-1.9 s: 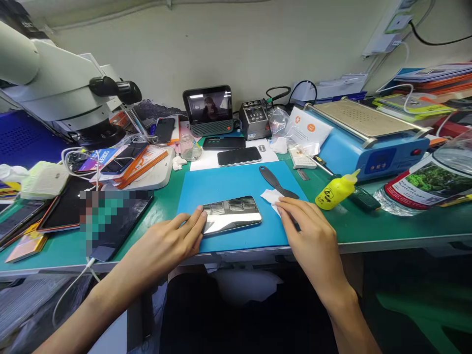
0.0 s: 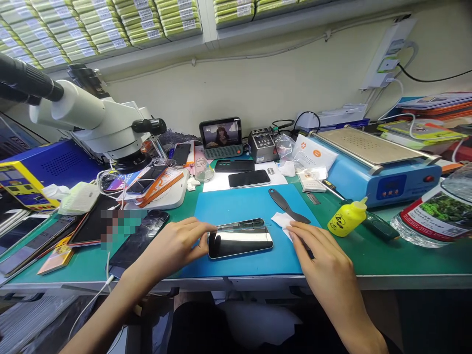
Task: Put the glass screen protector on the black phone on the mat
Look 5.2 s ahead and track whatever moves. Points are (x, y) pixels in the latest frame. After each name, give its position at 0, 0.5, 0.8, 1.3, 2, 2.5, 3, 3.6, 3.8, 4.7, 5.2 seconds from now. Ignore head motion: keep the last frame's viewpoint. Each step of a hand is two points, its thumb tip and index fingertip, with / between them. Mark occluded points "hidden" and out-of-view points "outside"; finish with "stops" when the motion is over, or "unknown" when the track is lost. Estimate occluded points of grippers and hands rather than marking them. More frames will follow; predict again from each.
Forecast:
clear glass screen protector: (238, 230) (237, 223) (230, 209) stops
white cleaning wipe: (284, 223) (284, 224) (284, 224) (285, 224) (292, 229) stops
yellow squeeze bottle: (347, 218) (347, 218) (347, 218) (347, 218) (346, 217) (275, 257) (251, 257) (287, 252) (300, 253) (347, 210) (347, 210)
left hand: (204, 232)/(215, 232) (208, 210)/(214, 223) (207, 199)/(212, 211) (204, 206)/(206, 200) (213, 255)/(211, 225) (222, 266)/(213, 226) (220, 260)/(211, 221) (197, 229)/(203, 213) (208, 227)/(209, 204) (212, 222)/(216, 196) (212, 221)/(217, 201)
right hand: (292, 234)/(285, 229) (294, 235)/(287, 230) (293, 234)/(286, 230) (296, 236)/(288, 226) (331, 222)/(355, 210) (273, 264)/(273, 245) (256, 263)/(246, 246) (287, 257)/(281, 241) (301, 257)/(297, 241) (341, 210)/(348, 198) (335, 209)/(351, 195)

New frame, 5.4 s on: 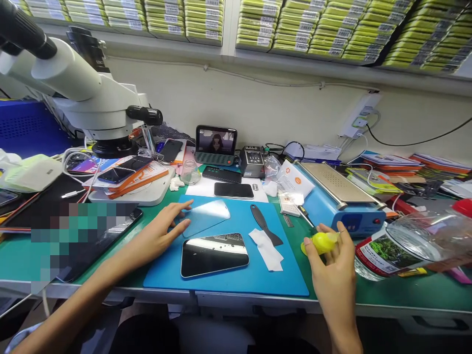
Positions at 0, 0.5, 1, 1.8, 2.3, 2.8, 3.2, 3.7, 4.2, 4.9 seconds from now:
white cleaning wipe: (266, 250) (262, 244) (239, 241) (234, 239) (226, 240) (222, 242) (203, 257) (197, 256) (200, 255) (216, 235)
left hand: (189, 217)/(194, 201) (189, 264)/(188, 228) (190, 273)/(191, 230) (192, 272)/(191, 229) (191, 269)/(189, 227) (191, 271)/(190, 226) (189, 281)/(190, 227) (161, 218)/(164, 230) (165, 222)/(165, 234) (167, 225)/(164, 236)
right hand: (304, 233)/(335, 219) (266, 247)/(263, 235) (247, 241)/(243, 234) (225, 275)/(227, 239) (213, 279)/(219, 242) (205, 279)/(213, 243) (189, 296)/(192, 256) (172, 298)/(180, 256) (183, 295)/(189, 257) (187, 275)/(205, 240)

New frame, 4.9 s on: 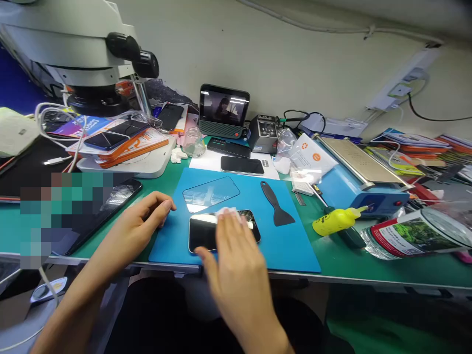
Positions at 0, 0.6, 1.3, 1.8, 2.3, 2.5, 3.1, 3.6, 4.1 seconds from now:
white cleaning wipe: (226, 212) (242, 214) (198, 236) (207, 223) (242, 214) (194, 231) (209, 232) (244, 227) (278, 225)
left hand: (173, 201)/(170, 212) (173, 203)/(169, 213) (173, 201)/(171, 211) (174, 201)/(172, 211) (173, 202)/(173, 211) (174, 202)/(172, 211) (174, 202)/(172, 211) (174, 202)/(173, 209) (189, 209)/(191, 178)
right hand: (197, 253)/(215, 218) (232, 244)/(240, 216) (172, 292)/(193, 243) (183, 269)/(202, 229) (215, 243)/(228, 214) (173, 278)/(187, 236) (199, 266)/(202, 231) (239, 256)/(238, 225) (294, 223)/(283, 212)

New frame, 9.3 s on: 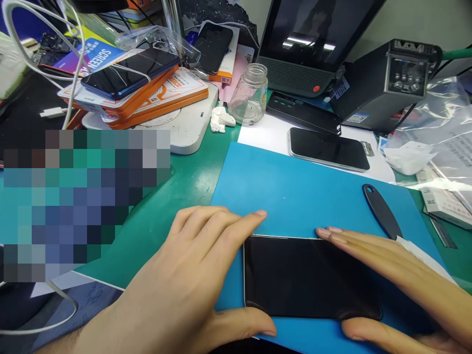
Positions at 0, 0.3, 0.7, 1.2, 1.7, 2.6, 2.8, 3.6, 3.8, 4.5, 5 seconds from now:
clear glass screen protector: (308, 277) (302, 283) (304, 290) (304, 291) (308, 290) (286, 269) (289, 273) (312, 290) (319, 297) (307, 291) (303, 285)
black phone: (308, 277) (308, 277) (308, 277) (308, 277) (308, 277) (305, 289) (309, 297) (323, 306) (332, 316) (324, 314) (322, 309)
left hand: (276, 315)/(265, 218) (252, 295)/(260, 234) (243, 301)/(259, 238) (240, 293)/(254, 238) (257, 296)/(264, 241) (255, 294)/(253, 231) (255, 298)/(254, 232) (257, 298)/(279, 248) (258, 302)/(287, 258) (260, 306)/(276, 250) (254, 299)/(271, 247)
right hand: (347, 307)/(338, 242) (343, 328)/(338, 244) (353, 345)/(348, 250) (354, 344)/(346, 249) (352, 346)/(339, 247) (448, 322)/(406, 274) (435, 320)/(404, 273) outside outside outside/(392, 328) outside/(285, 306)

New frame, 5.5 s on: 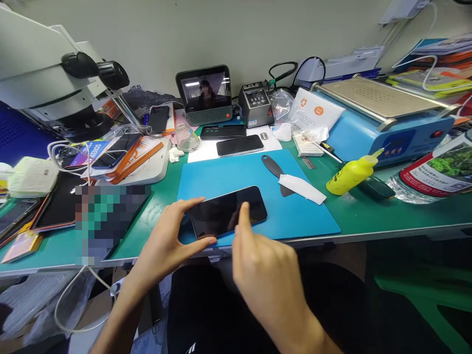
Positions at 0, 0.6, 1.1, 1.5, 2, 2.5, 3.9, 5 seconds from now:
right hand: (243, 234)/(241, 205) (265, 225)/(259, 202) (259, 224)/(247, 202) (258, 227)/(253, 203) (269, 228)/(255, 203) (240, 209)/(245, 186) (252, 192)/(246, 196) (258, 185)/(248, 179)

